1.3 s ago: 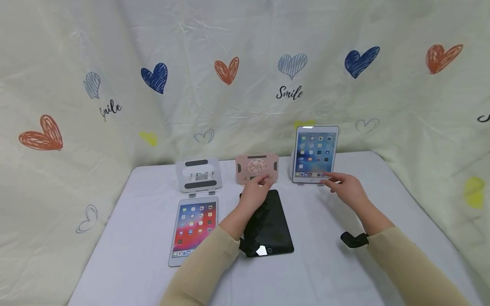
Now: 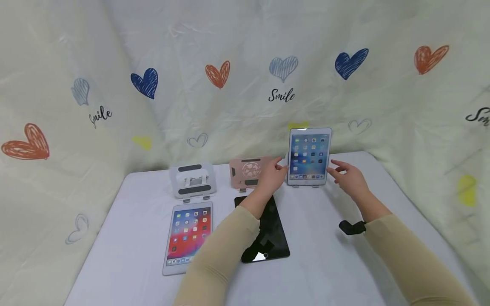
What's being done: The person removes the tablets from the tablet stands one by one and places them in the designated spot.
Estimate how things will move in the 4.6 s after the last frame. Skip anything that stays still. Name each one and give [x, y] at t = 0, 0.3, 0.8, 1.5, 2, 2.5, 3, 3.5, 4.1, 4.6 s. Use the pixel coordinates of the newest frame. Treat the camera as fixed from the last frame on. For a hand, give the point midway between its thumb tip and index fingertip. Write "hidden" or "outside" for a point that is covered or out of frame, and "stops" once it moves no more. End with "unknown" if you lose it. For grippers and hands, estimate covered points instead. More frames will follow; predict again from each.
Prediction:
white tablet with blue screen: [309, 156] [309, 156] [309, 156] [309, 156] [311, 158] [311, 159] [312, 159] [313, 159] [309, 166] [308, 173]
left hand: [291, 161] [295, 158] [298, 155] [299, 154] [298, 157] [297, 157] [298, 156] [299, 156] [295, 161] [294, 167]
right hand: [337, 164] [337, 161] [336, 155] [334, 154] [337, 155] [339, 156] [340, 155] [341, 155] [338, 159] [337, 165]

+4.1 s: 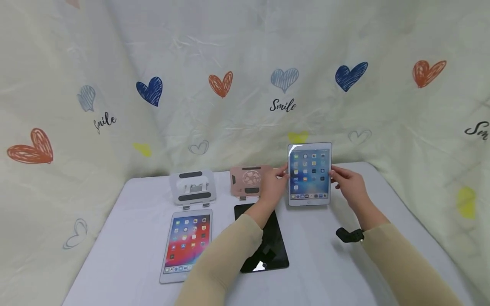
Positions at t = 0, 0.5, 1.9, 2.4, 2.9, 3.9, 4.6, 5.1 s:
white tablet with blue screen: [309, 174] [308, 181] [314, 204] [319, 212] [322, 221] [324, 231] stops
left hand: [296, 169] [294, 176] [298, 197] [302, 206] [305, 216] [308, 233] stops
right hand: [338, 168] [337, 174] [340, 195] [343, 203] [346, 212] [347, 222] stops

